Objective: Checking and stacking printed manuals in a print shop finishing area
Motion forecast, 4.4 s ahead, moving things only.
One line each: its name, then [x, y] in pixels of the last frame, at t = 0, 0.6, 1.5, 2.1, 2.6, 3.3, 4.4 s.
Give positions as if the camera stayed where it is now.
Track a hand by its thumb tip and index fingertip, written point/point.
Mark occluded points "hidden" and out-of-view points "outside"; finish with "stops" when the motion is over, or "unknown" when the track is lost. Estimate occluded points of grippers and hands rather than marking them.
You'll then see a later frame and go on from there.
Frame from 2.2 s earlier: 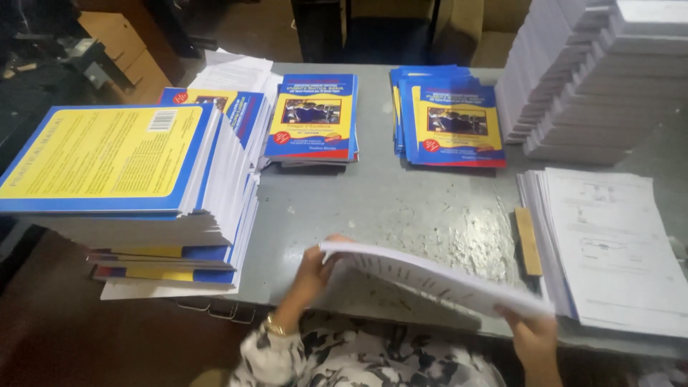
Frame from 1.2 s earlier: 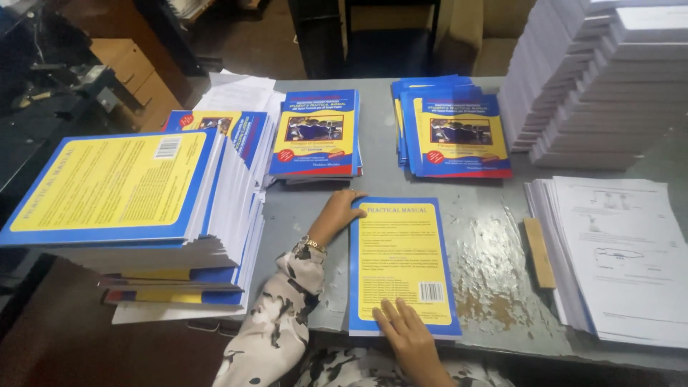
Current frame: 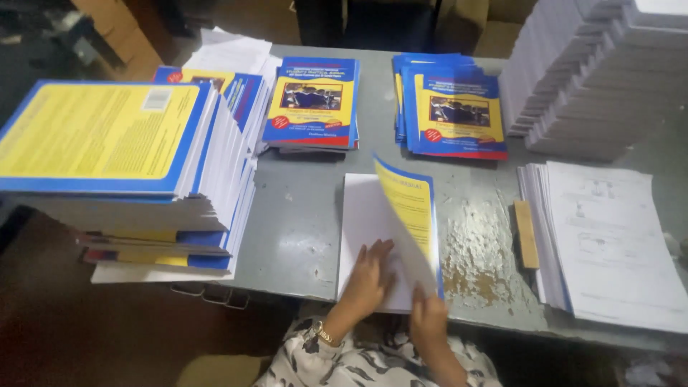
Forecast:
white block of printed pages: [376, 242] [385, 237] [387, 233] [386, 237] [388, 235] [421, 281] [409, 266]
blue and yellow back cover: [413, 224] [507, 243] [524, 116] [456, 114] stops
left hand: [389, 272]/[393, 248] [402, 281]/[402, 250] [362, 275]/[364, 290] [346, 295]/[353, 312] [339, 267]/[334, 255] [355, 275]/[357, 271] [331, 261]/[326, 247]
right hand: [419, 289]/[417, 303] [531, 303]/[539, 300] [523, 186]/[524, 174] [406, 200]/[408, 198] [435, 289]/[416, 269] [482, 291]/[478, 280] [474, 287]/[470, 274]

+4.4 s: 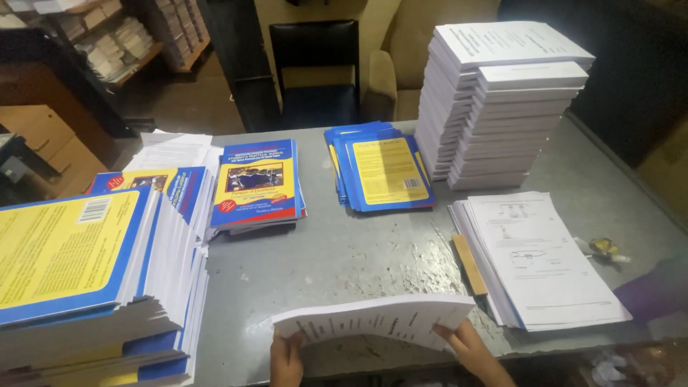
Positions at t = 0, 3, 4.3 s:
white block of printed pages: [374, 320] [489, 42] hidden
left hand: [297, 333]/[290, 320] [303, 319]/[305, 321] [285, 215]/[284, 210]
right hand: [436, 327]/[431, 314] [444, 133]/[439, 126] [415, 328]/[412, 311]

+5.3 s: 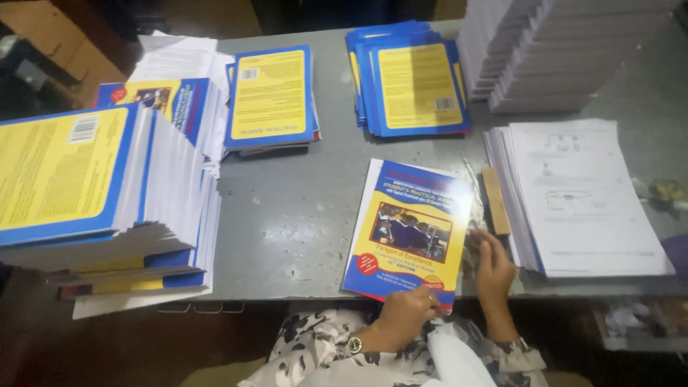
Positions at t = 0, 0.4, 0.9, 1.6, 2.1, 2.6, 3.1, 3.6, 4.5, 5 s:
blue front cover with photo: [411, 233] [411, 233] [404, 230] [334, 201] [336, 205] [329, 194] [317, 213] [301, 224] [291, 219] [285, 220]
white block of printed pages: [406, 236] [417, 253] [417, 253] [415, 234] [414, 238] [405, 239] [407, 232] [408, 228] stops
left hand: [441, 313]/[437, 309] [424, 289]/[423, 283] [394, 267]/[392, 269] [292, 261]/[289, 266] [295, 241]/[278, 199] [326, 180]/[304, 155] [274, 196]/[272, 216] [259, 222]/[256, 244] [255, 259]/[246, 262] [253, 263]/[244, 265]
right hand: [482, 245]/[476, 234] [479, 248]/[475, 235] [485, 246]/[481, 233] [382, 205]/[392, 181] [381, 207]/[378, 179] [374, 201]/[377, 178] [370, 201]/[379, 175] [369, 198]/[377, 175] [369, 232]/[382, 203] [370, 232]/[383, 203]

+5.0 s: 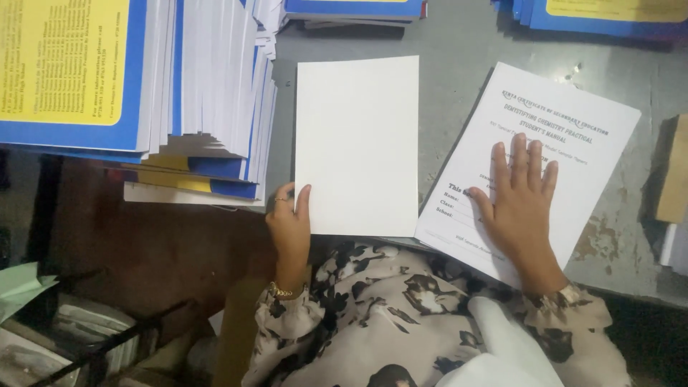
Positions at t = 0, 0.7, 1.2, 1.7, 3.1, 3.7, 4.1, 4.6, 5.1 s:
blue front cover with photo: [357, 146] [337, 168] [365, 163] outside outside stops
white block of printed pages: [525, 175] [525, 175] [525, 175] [512, 192] [504, 227] [474, 245] [499, 213] [534, 194] [546, 231]
left hand: [309, 189]/[298, 187] [281, 209]/[272, 203] [341, 226]/[316, 189] [451, 226]/[444, 184] [450, 192]/[424, 157] [388, 262]/[387, 251] [421, 204]/[401, 173] [411, 207]/[408, 187] [434, 236]/[433, 197]
right hand: [470, 185]/[497, 144] [471, 187]/[497, 145] [412, 264]/[426, 213] [643, 5]/[635, 1] [578, 312]/[556, 304] [548, 301]/[548, 283] [563, 264]/[575, 250] [628, 245]/[625, 231] [687, 274]/outside

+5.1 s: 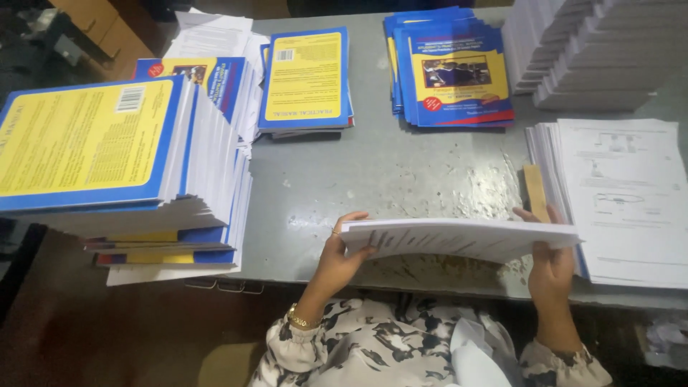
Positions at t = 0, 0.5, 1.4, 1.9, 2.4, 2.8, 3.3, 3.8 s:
white block of printed pages: [457, 236] [457, 241] [442, 239] [421, 216] [405, 225] [402, 222] [402, 223] [398, 228]
blue and yellow back cover: hidden hidden hidden [418, 207] [405, 218] [402, 217] [402, 218] [398, 224]
left hand: [376, 246]/[370, 218] [379, 246]/[360, 214] [361, 239]/[359, 234] [375, 154]/[377, 147] [363, 132]/[372, 139] [373, 174]/[373, 152] [371, 173]/[364, 154] [362, 167]/[362, 154]
right hand: [536, 236]/[545, 207] [509, 251]/[522, 224] [514, 259]/[511, 245] [448, 267]/[428, 253] [416, 281]/[395, 266] [420, 288]/[388, 265] [417, 290]/[389, 265] [412, 289]/[385, 269]

